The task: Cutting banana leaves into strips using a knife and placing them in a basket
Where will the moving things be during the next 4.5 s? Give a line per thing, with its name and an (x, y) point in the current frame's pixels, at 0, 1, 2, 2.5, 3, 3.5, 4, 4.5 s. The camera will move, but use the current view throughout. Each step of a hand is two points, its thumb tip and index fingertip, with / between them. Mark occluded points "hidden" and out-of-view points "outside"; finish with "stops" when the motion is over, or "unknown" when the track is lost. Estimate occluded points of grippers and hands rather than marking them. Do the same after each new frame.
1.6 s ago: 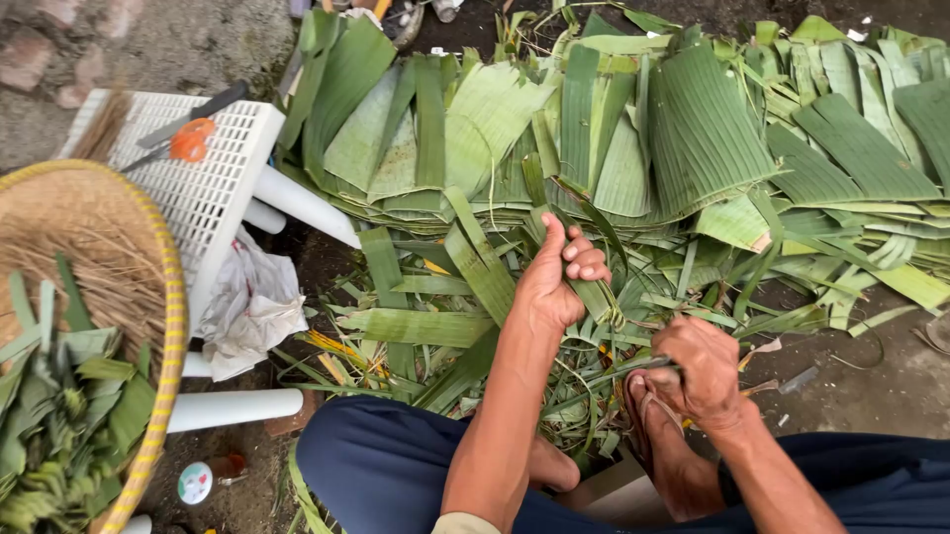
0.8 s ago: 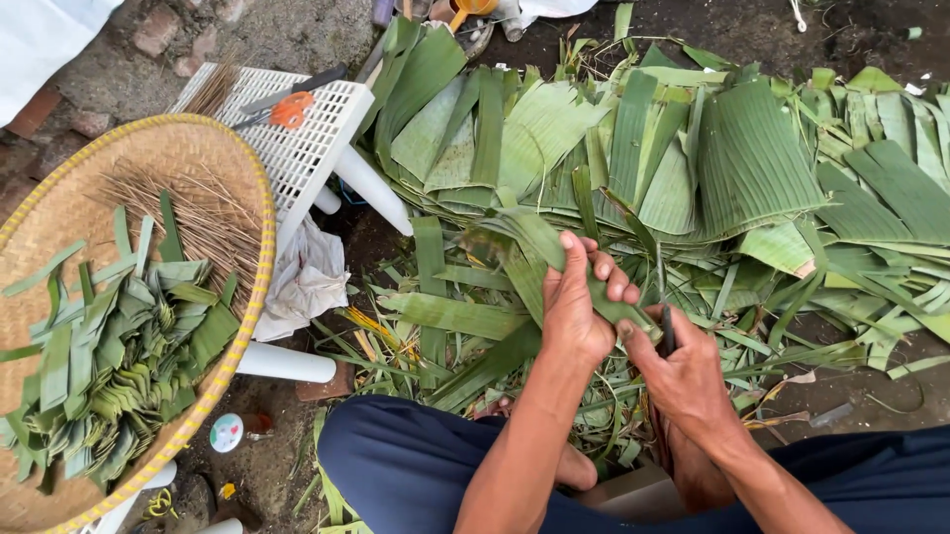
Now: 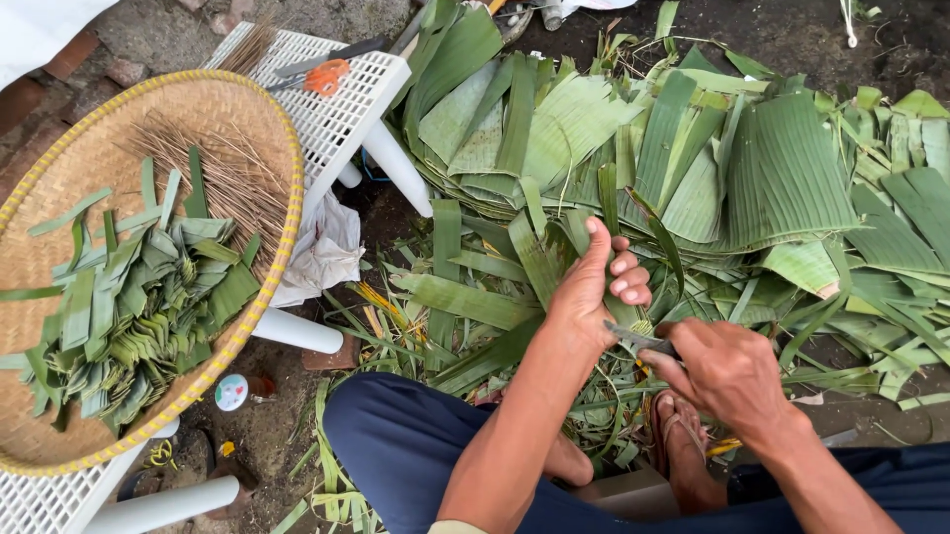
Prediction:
small black-handled knife: (641, 341) (714, 288) (637, 327) (659, 277) (659, 245) (668, 298) (655, 298) (649, 294)
bundle of long banana leaf strips: (609, 289) (599, 279) (569, 270) (627, 279) (592, 259) (617, 262) (642, 267) (647, 267)
left hand: (587, 220)/(616, 245) (590, 225)/(616, 244) (578, 254)/(591, 261) (621, 324)/(618, 322) (591, 263)/(601, 275) (610, 274)/(620, 286) (624, 289)/(632, 301) (618, 292)/(626, 304)
right hand: (645, 348)/(683, 347) (680, 293)/(671, 334) (603, 345)/(605, 340) (618, 297)/(636, 297) (675, 257)/(650, 253) (680, 285)/(638, 303) (669, 289)/(645, 274) (664, 289)/(644, 272)

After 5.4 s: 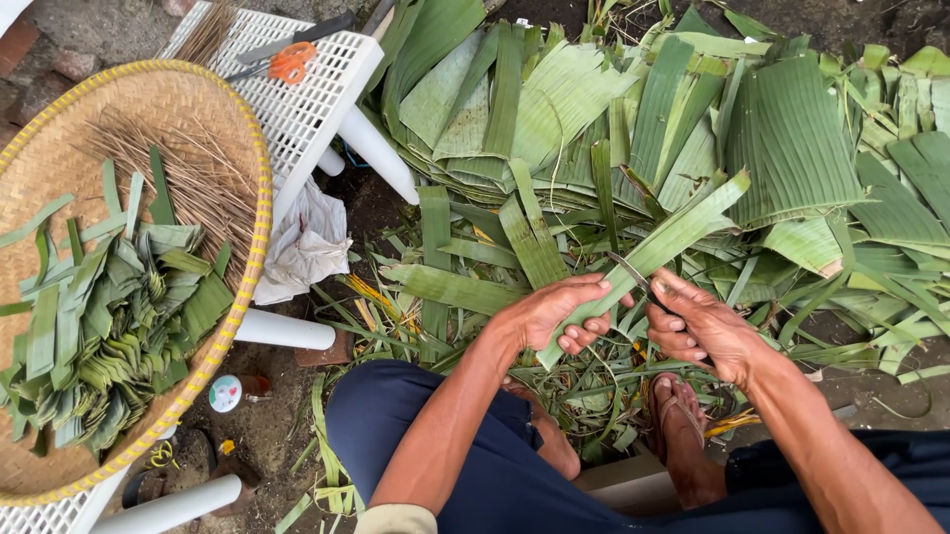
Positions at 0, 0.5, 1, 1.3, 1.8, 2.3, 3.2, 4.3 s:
small black-handled knife: (646, 288) (643, 282) (615, 270) (614, 272) (656, 306) (661, 323) (672, 356) (670, 308)
bundle of long banana leaf strips: (650, 260) (656, 256) (694, 298) (576, 390) (572, 394) (558, 415) (554, 441) (657, 393)
left hand: (609, 285)/(623, 285) (609, 283)/(624, 283) (597, 248)/(619, 289) (634, 307)/(609, 293) (628, 331)/(631, 331) (625, 361)/(626, 356) (631, 406)/(608, 401) (638, 280)/(628, 291)
right hand: (661, 284)/(642, 261) (659, 289)/(644, 262) (633, 337)/(634, 267) (659, 308)/(624, 262) (666, 323)/(672, 325) (675, 340)/(672, 350) (700, 377)/(691, 371) (641, 345)/(652, 344)

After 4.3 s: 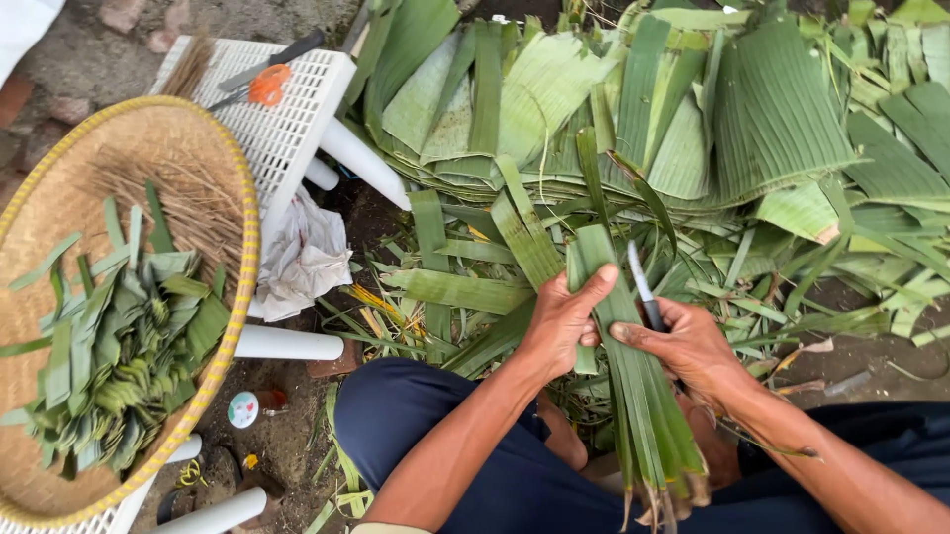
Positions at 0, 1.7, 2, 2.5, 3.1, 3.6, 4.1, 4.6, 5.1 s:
small black-handled knife: (646, 294) hidden (662, 207) (571, 262) (594, 242) (592, 275) (579, 282) (597, 267) (606, 277)
bundle of long banana leaf strips: (638, 378) hidden (647, 273) (575, 333) (521, 273) (534, 284) (535, 285) (551, 293) (548, 290)
bunch of short cut leaf pieces: (583, 353) (47, 400) hidden hidden hidden hidden hidden hidden hidden
left hand: (611, 269)/(604, 280) (65, 382)/(64, 402) (231, 308)/(228, 298) (541, 255)/(540, 246) (524, 274)/(528, 253) (530, 282)/(540, 266) (530, 282)/(538, 267) (533, 282)/(545, 273) (542, 303)/(543, 276)

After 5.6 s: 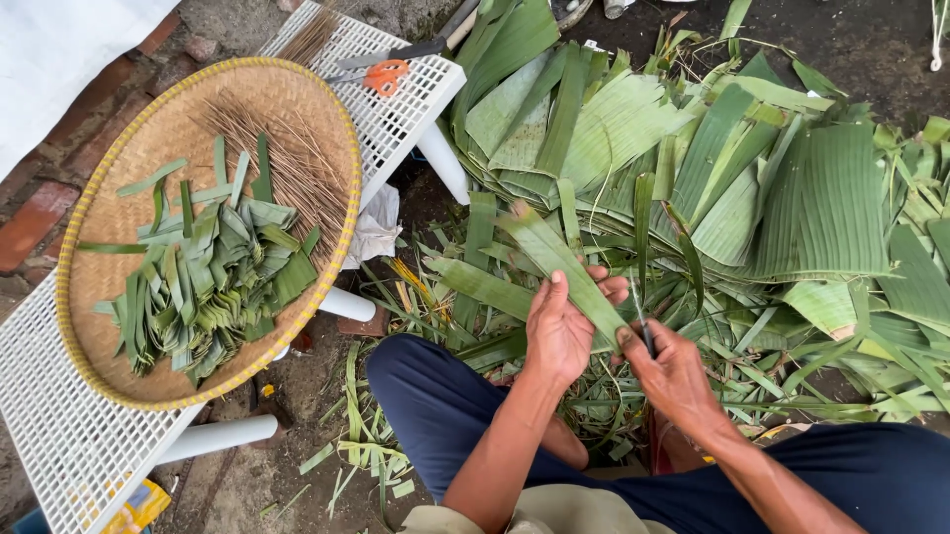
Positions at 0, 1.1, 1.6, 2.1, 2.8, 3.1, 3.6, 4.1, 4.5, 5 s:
small black-handled knife: (644, 326) (690, 290) (655, 324) (672, 297) (902, 266) (690, 310) (652, 318) (648, 312) (647, 309) (636, 301)
bundle of long banana leaf strips: (567, 276) (659, 243) (606, 256) (632, 278) (528, 252) (586, 262) (640, 283) (644, 282) (649, 275) (647, 274)
left hand: (554, 274)/(578, 258) (628, 322)/(637, 318) (593, 292)/(612, 295) (618, 315)/(629, 305) (538, 263)/(551, 264) (586, 289)/(598, 292) (615, 316)/(630, 314) (616, 315)/(622, 301) stops
right hand: (627, 335)/(621, 345) (648, 299)/(674, 275) (665, 307)/(630, 284) (641, 315)/(637, 306) (834, 301)/(830, 298) (701, 289)/(659, 268) (665, 314)/(637, 283) (667, 313)/(643, 285) (665, 311)/(644, 284) (651, 312)/(640, 282)

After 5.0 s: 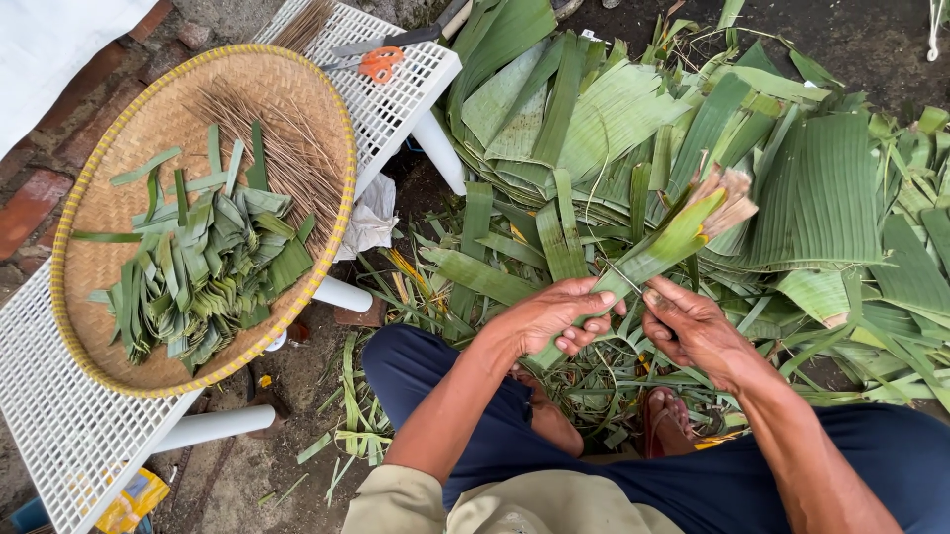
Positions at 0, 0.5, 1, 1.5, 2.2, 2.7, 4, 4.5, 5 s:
small black-handled knife: (635, 288) (635, 288) (636, 292) (631, 288) (604, 277) (630, 314) (701, 290) (707, 277) (713, 263)
bundle of long banana leaf strips: (646, 261) (645, 260) (647, 259) (648, 262) (584, 347) (581, 352) (657, 291) (664, 281) (671, 271)
bunch of short cut leaf pieces: hidden hidden hidden hidden hidden hidden (594, 289) (334, 272) (150, 260)
left hand: (610, 298)/(621, 286) (607, 300)/(620, 289) (607, 300)/(622, 299) (599, 267)/(619, 290) (634, 317)/(608, 297) (626, 344)/(612, 323) (555, 246)/(617, 252) (286, 236)/(279, 233) (160, 250)/(147, 274)
right hand: (650, 299)/(639, 270) (648, 298)/(636, 270) (650, 299)/(636, 275) (649, 308)/(632, 282) (642, 320)/(621, 269) (643, 336)/(635, 347) (667, 312)/(680, 315) unknown

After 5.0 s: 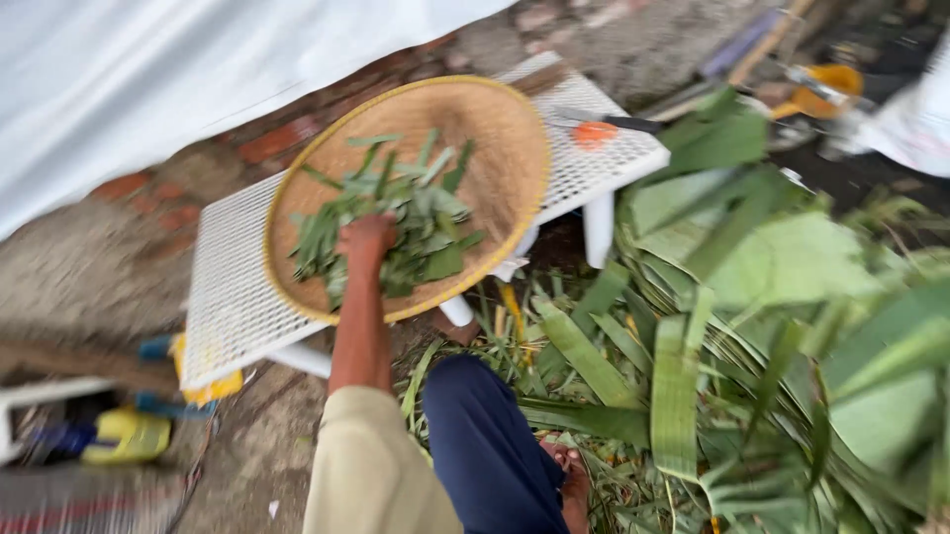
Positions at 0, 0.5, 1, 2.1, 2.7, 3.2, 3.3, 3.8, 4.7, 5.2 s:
small black-handled knife: (937, 480) outside outside outside outside (846, 493) (836, 486) (899, 503) outside (870, 497)
bundle of long banana leaf strips: (870, 460) (886, 453) (925, 450) (918, 473) (810, 451) (783, 437) (777, 432) (784, 433) (763, 429) (778, 432)
left hand: (382, 211)/(363, 224) (759, 394)/(775, 376) (876, 421)/(928, 421) (843, 469)/(843, 467) (798, 421)/(858, 439) (782, 422)/(826, 437) (778, 422)/(822, 433) (798, 473)/(800, 448) (779, 463)/(774, 438) (813, 472)/(797, 436)
right hand: (780, 510)/(791, 511) (888, 483)/(889, 495) (949, 485)/(944, 473) outside outside (799, 525)/(833, 505) (797, 520)/(821, 513) (846, 512)/(831, 518) outside (821, 516)/(820, 505)

